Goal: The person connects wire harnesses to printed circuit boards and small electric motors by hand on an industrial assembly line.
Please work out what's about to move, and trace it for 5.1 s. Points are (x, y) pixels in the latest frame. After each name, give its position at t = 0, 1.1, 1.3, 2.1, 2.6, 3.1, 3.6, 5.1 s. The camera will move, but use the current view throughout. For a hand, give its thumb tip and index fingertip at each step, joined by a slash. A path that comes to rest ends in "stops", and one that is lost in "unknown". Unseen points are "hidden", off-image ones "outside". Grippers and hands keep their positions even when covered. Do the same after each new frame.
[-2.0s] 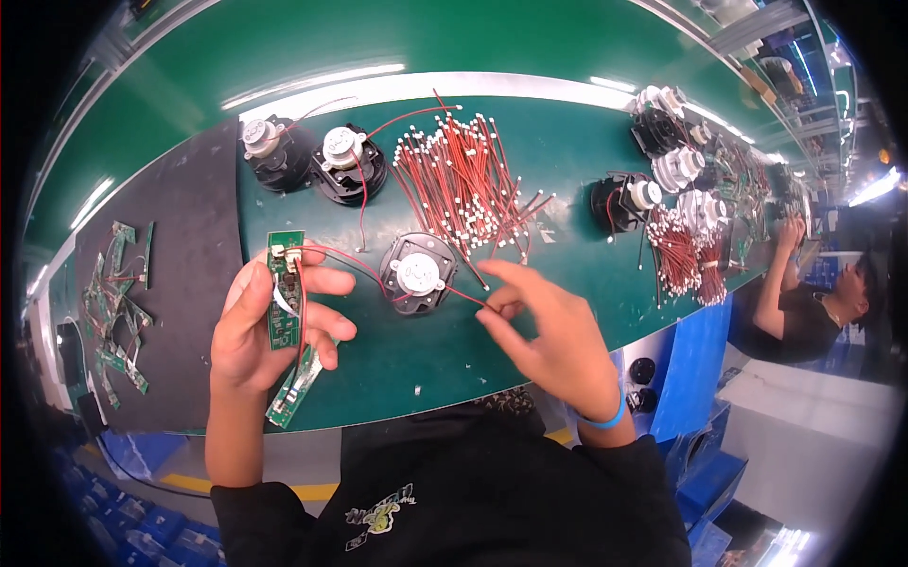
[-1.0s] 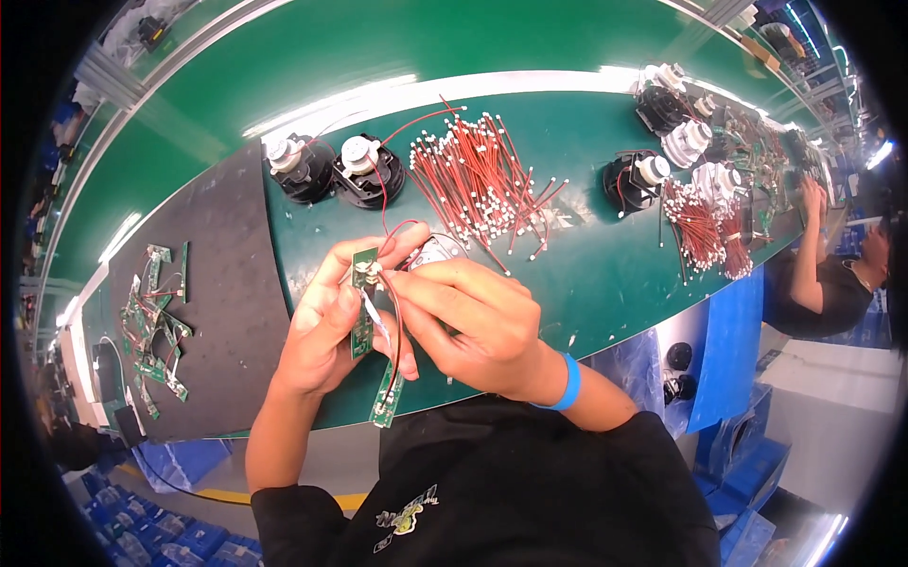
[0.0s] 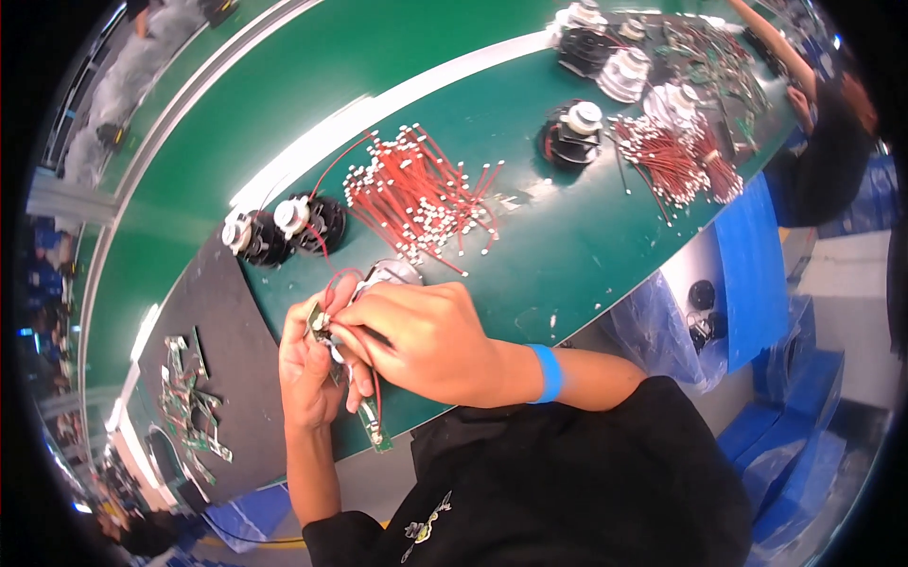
black and white motor assembly: (394, 276) (248, 85) (122, 270) stops
wired pair of green circuit boards: (329, 343) (196, 85) (131, 294) stops
black and white motor assembly: (311, 223) (311, 223) (311, 223) (311, 223) (337, 301) (345, 311) stops
wired pair of green circuit boards: hidden hidden hidden (176, 353) (168, 340) (132, 349) (130, 364) (271, 334)
left hand: (307, 346)/(321, 288) (180, 119)/(171, 98) (176, 175)/(159, 153) (167, 381)/(165, 374) (154, 357)/(160, 353) (108, 375)/(111, 354) (131, 348)/(128, 356) (244, 332)/(282, 308)
right hand: (348, 327)/(350, 317) (420, 193)/(434, 184) (424, 195)/(434, 184) (324, 259)/(284, 205) (350, 323)/(288, 285) (354, 269)/(349, 264) (407, 341)/(354, 268) (323, 261)/(317, 251)

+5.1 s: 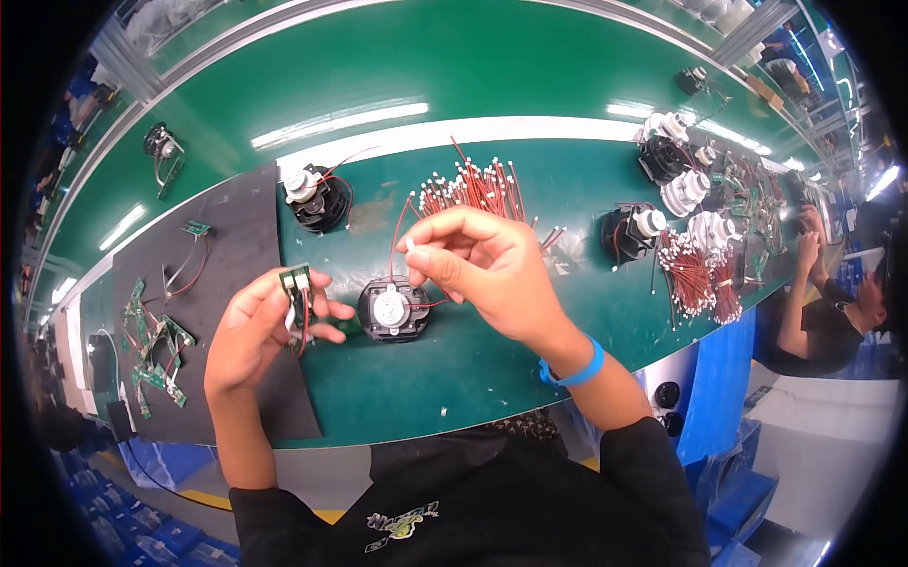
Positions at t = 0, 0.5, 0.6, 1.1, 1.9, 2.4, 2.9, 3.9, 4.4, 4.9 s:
black and white motor assembly: (393, 309) (393, 309) (393, 309) (393, 309) (393, 309) (393, 309) (393, 309) (393, 309) (364, 291) (375, 294)
wired pair of green circuit boards: (298, 298) (329, 318) (342, 327) (366, 339) (357, 346) (367, 368) (374, 387) (252, 340) (246, 306) (333, 333)
left hand: (279, 286)/(324, 277) (317, 332)/(331, 298) (328, 339)/(348, 308) (356, 342)/(376, 319) (354, 353)/(369, 322) (353, 374)/(368, 340) (364, 403)/(372, 373) (220, 298)/(259, 309) (207, 284)/(248, 252) (303, 317)/(352, 272)
right hand: (416, 255)/(406, 242) (425, 279)/(404, 281) (426, 276)/(401, 277) (399, 329)/(396, 312) (387, 337)/(390, 321) (388, 332)/(381, 301) (395, 383)/(375, 363) (424, 232)/(408, 222) (439, 224)/(454, 206) (377, 324)/(372, 310)

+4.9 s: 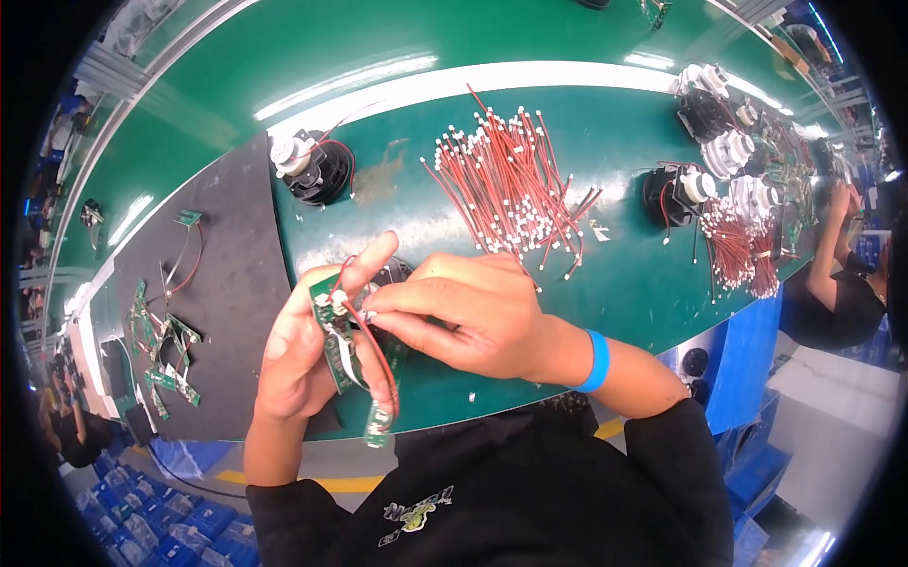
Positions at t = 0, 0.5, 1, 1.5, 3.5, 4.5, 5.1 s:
black and white motor assembly: (386, 281) (386, 281) (386, 281) (386, 281) (198, 144) (117, 127) (117, 127)
wired pair of green circuit boards: (340, 329) (357, 340) (354, 340) (347, 344) hidden (116, 192) (116, 192)
wired pair of green circuit boards: (175, 255) (175, 255) (175, 255) (175, 255) (175, 255) (168, 273) (160, 328)
left hand: (302, 321)/(356, 257) (341, 346)/(367, 268) (338, 351)/(373, 282) (343, 368)/(369, 294) (106, 74)/(123, 51) (176, 290)/(171, 264) (146, 271)/(157, 254)
right hand: (391, 315)/(382, 302) (390, 330)/(395, 320) (389, 330)/(392, 321) (381, 338)/(390, 322) (476, 200)/(484, 177) (393, 214)/(385, 162) (359, 163)/(360, 153)

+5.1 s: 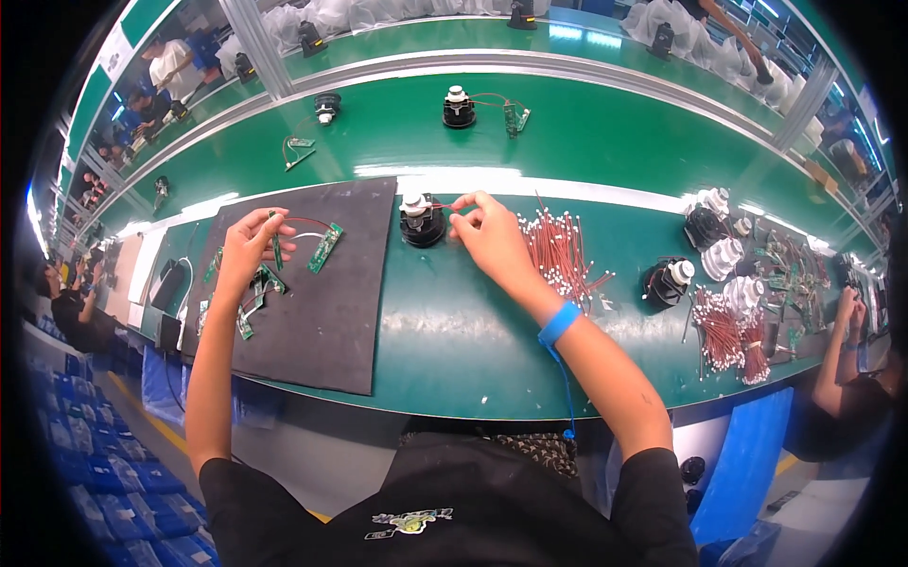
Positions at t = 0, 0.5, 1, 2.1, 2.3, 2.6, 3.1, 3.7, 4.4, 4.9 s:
wired pair of green circuit boards: (288, 244) (350, 256) (372, 254) (440, 281) (440, 284) (441, 283) (442, 282) (441, 296) (396, 274) (377, 257)
left hand: (276, 216)/(285, 213) (319, 233)/(315, 233) (356, 242)/(361, 231) (442, 294)/(455, 287) (444, 300)/(456, 286) (444, 300)/(454, 284) (438, 301)/(446, 286) (423, 295)/(424, 297) (386, 255)/(425, 252) (350, 235)/(389, 208)
right hand: (457, 218)/(459, 213) (488, 211)/(482, 201) (505, 216)/(492, 208) (464, 289)/(461, 275) (462, 289)/(461, 276) (469, 293)/(464, 273) (472, 294)/(466, 274) (444, 295)/(447, 285) (459, 218)/(445, 183) (488, 223)/(486, 215)

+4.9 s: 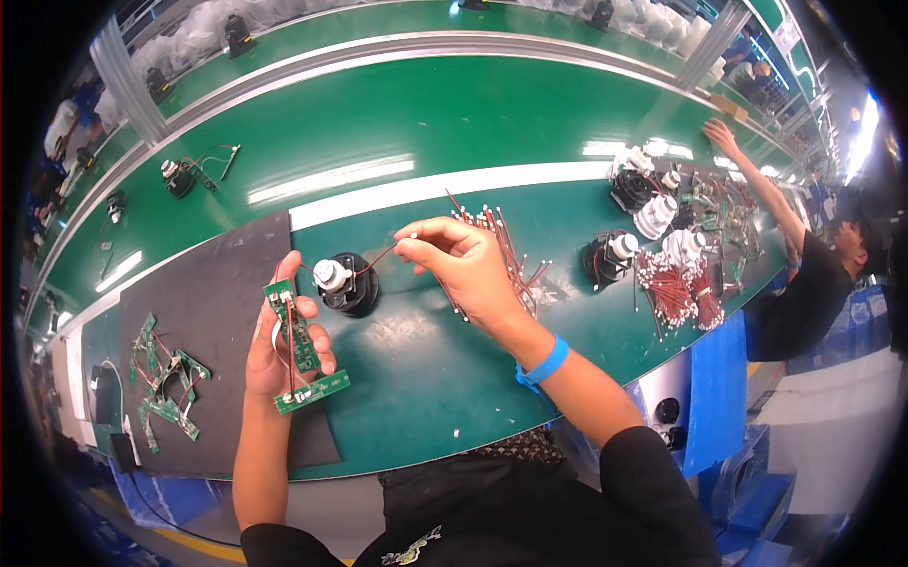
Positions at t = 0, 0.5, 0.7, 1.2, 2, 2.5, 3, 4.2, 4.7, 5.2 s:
black and white motor assembly: (345, 283) (387, 288) (387, 282) (387, 282) (387, 282) (387, 282) (399, 269) (238, 150) stops
wired pair of green circuit boards: (294, 336) (343, 332) (364, 329) (373, 327) (386, 323) (381, 333) (321, 307) (224, 185) stops
black and white motor assembly: (610, 257) (610, 257) (610, 257) (610, 257) (610, 257) (610, 257) (610, 257) (529, 384) (480, 382) (487, 379)
left hand: (255, 307)/(288, 256) (311, 315)/(323, 266) (340, 332)/(351, 277) (354, 355)/(366, 303) (376, 357)/(368, 305) (378, 360)/(370, 316) (285, 297)/(281, 262) (183, 283)/(184, 265) (128, 373)/(125, 363) (122, 362)/(111, 357)
right hand: (405, 248)/(399, 237) (408, 304)/(399, 290) (397, 335)/(388, 316) (392, 347)/(385, 330) (392, 347)/(396, 332) (387, 349)/(393, 337) (419, 314)/(419, 288) (544, 385)/(539, 357) (476, 358)/(477, 349) (496, 316)/(496, 297)

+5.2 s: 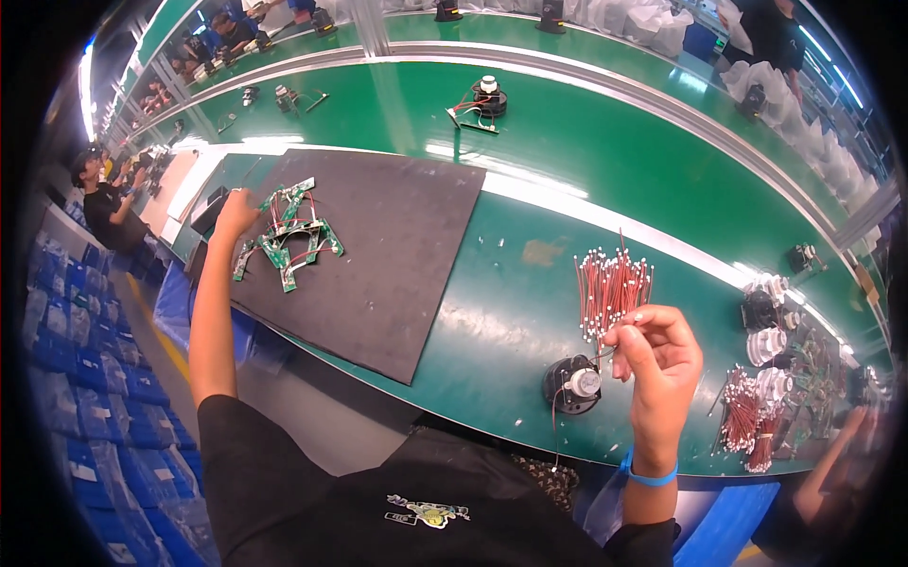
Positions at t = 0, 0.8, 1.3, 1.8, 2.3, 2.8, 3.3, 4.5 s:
wired pair of green circuit boards: (250, 213) (247, 168) (402, 213) (551, 312) (550, 326) (547, 336) (539, 342) (529, 313)
left hand: (256, 199)/(249, 189) (240, 157)/(246, 154) (398, 216)/(402, 191) (551, 303)/(569, 306) (554, 314)/(561, 341) (540, 344)/(562, 340) (540, 342)/(552, 352) (535, 302)/(546, 319)
right hand: (623, 331)/(630, 318) (637, 341)/(637, 318) (602, 295)/(605, 270) (595, 306)/(594, 295) (565, 330)/(578, 314) (561, 332)/(577, 301) (568, 339)/(577, 317) (586, 329)/(593, 306)

